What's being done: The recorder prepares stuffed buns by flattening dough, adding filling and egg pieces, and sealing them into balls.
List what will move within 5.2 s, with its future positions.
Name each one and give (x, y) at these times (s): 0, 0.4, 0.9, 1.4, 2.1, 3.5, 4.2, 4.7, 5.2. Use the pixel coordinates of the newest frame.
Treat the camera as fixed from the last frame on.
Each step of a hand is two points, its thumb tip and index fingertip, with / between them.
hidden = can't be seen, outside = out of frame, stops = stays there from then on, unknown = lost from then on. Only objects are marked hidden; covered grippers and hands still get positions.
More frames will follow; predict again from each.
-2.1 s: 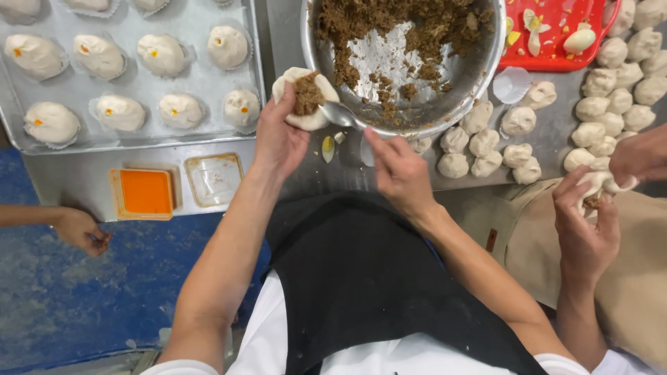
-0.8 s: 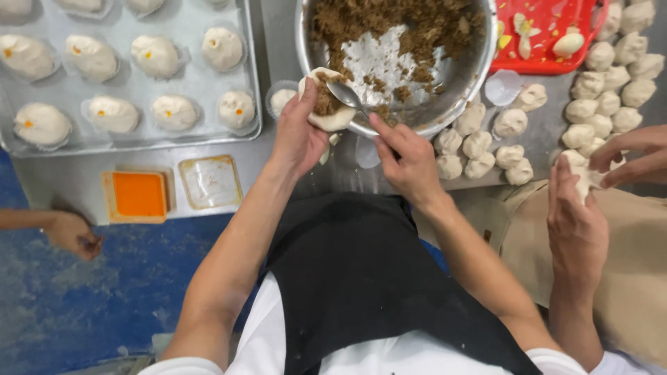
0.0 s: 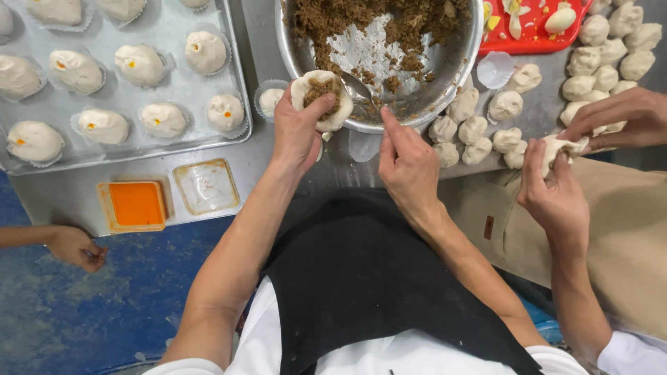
white dough wrapper / stuffed bun: (321, 100) (323, 102) (290, 118) (282, 154) (309, 138) (323, 128) (336, 145) (341, 147) (335, 138)
metal spoon: (365, 94) (366, 95) (397, 93) (388, 107) stops
boiled egg wedge: (319, 152) (319, 152) (319, 152) (320, 140) (308, 130) (312, 133) (325, 144) hidden hidden
left hand: (330, 96)/(323, 78) (328, 92)/(326, 79) (281, 108)/(288, 99) (279, 145)/(281, 137) (315, 133)/(316, 119) (331, 137)/(325, 105) (343, 148)/(352, 125) (331, 156)/(353, 113) (332, 144)/(337, 109)
right hand: (384, 136)/(382, 108) (391, 136)/(389, 111) (399, 133)/(398, 121) (319, 145)/(326, 131) (326, 149)/(320, 134) (356, 137)/(356, 120) (354, 155)/(357, 140) (348, 169)/(342, 130) (345, 156)/(344, 134)

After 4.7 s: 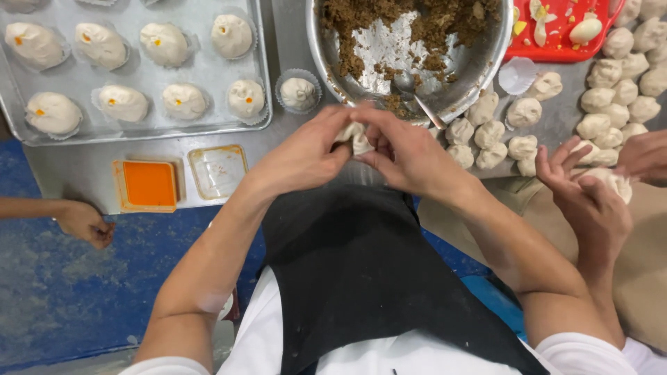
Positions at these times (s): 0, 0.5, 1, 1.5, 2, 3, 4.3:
white dough wrapper / stuffed bun: (354, 138) (349, 128) (350, 116) (334, 131) (349, 135) (344, 121) (333, 134)
left hand: (344, 147)/(369, 104) (346, 134)/(353, 98) (320, 109)/(343, 89) (288, 133)/(327, 90) (322, 115)/(365, 112) (325, 101)/(353, 105) (310, 83)/(361, 97)
right hand: (361, 160)/(356, 120) (358, 147)/(359, 124) (357, 131)/(367, 112) (357, 140)/(354, 121) (366, 144)/(368, 121) (358, 134)/(364, 112) (337, 153)/(332, 119)

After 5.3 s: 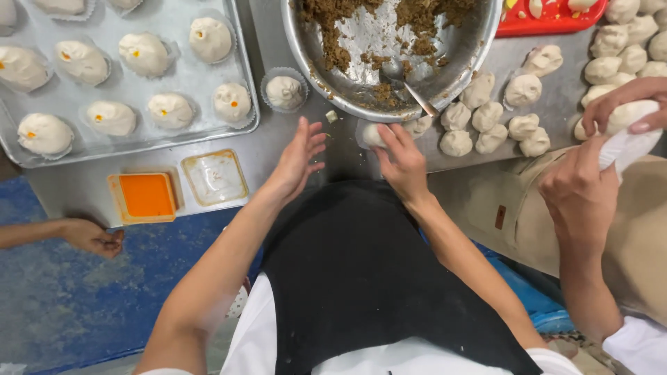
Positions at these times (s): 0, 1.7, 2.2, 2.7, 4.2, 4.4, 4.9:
sealed bun in paper liner: (283, 91) (233, 106) hidden hidden hidden hidden hidden
white dough ball / stuffed bun: (419, 125) (419, 125) (419, 125) (419, 125) (412, 126) (414, 123) (312, 175)
left hand: (300, 122)/(319, 125) (237, 104)/(253, 106) unknown

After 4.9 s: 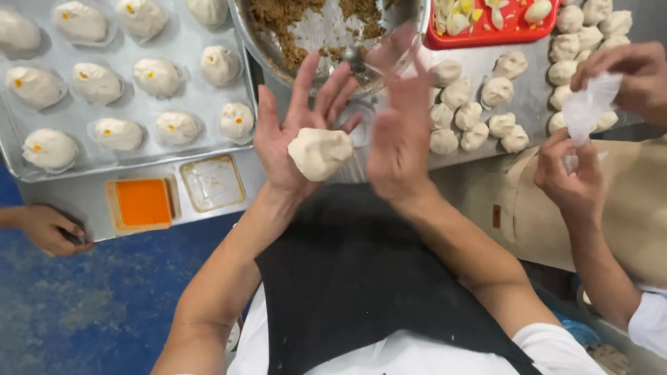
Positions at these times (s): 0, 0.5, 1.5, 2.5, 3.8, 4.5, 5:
metal spoon: (364, 63) (364, 63) (364, 63) (368, 71) (316, 81) (318, 56) (332, 80)
white dough ball / stuffed bun: (319, 153) (297, 151) (307, 120) (310, 163) (241, 106) (265, 58) (229, 78)
left hand: (258, 90)/(317, 53) (242, 78)/(317, 32) (317, 125)/(320, 124) (308, 154)/(327, 154) (240, 100)/(252, 90) (267, 52)/(272, 42) (217, 77)/(227, 64)
right hand: (382, 108)/(373, 62) (297, 156)/(328, 52) (384, 114)/(383, 100) (388, 67)/(391, 66) (344, 92)/(332, 85) (347, 94)/(339, 63) (357, 100)/(346, 89)

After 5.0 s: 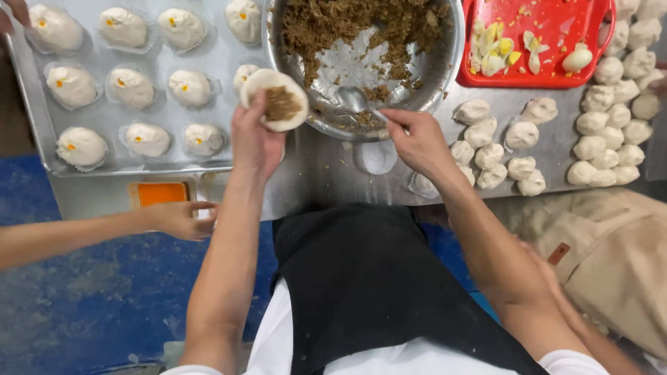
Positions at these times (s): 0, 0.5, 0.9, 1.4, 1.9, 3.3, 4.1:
metal spoon: (365, 106) (334, 115) (354, 99) (362, 118) (355, 108) (408, 102) (408, 102)
white dough ball / stuffed bun: (275, 100) (292, 132) (290, 103) (296, 139) (319, 105) (301, 131) (349, 126)
left hand: (257, 93)/(267, 81) (278, 120)/(284, 112) (272, 97)/(284, 88) (287, 129)/(289, 118) (315, 93)/(319, 83) (308, 124)/(303, 110) (342, 120)/(351, 101)
right hand: (387, 128)/(377, 115) (363, 136)/(348, 123) (383, 130)/(377, 110) (388, 125)/(379, 116) (388, 142)/(385, 118) (473, 52)/(485, 37) (363, 134)/(372, 118)

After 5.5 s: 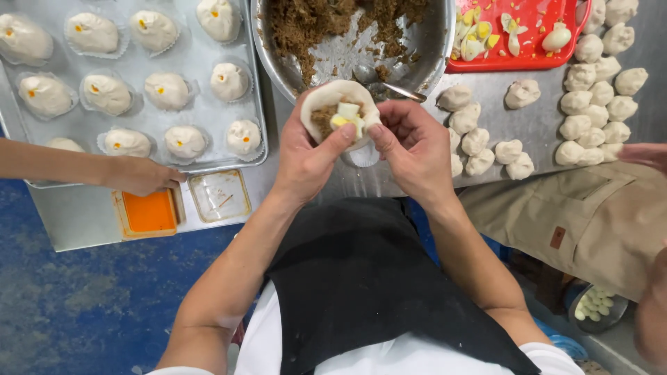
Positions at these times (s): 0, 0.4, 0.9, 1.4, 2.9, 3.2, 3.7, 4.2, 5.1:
white dough ball / stuffed bun: (339, 115) (344, 124) (351, 137) (355, 147) (345, 125) (354, 130) (341, 125) (347, 144) (345, 136)
boiled egg wedge: (346, 119) (349, 126) (359, 132) hidden hidden hidden hidden hidden hidden
left hand: (346, 127)/(337, 89) (349, 135)/(347, 100) (364, 142)/(364, 111) (364, 146)/(372, 124) (338, 124)/(340, 102) (346, 132)/(346, 109) (331, 129)/(341, 97) (325, 123)/(357, 123) (325, 114)/(355, 117)
right hand: (373, 126)/(378, 111) (372, 130)/(378, 113) (377, 144)/(383, 135) (373, 152)/(379, 136) (354, 143)/(358, 127) (355, 146)/(357, 124) (359, 135)/(358, 114) (361, 150)/(363, 131) (357, 144)/(360, 130)

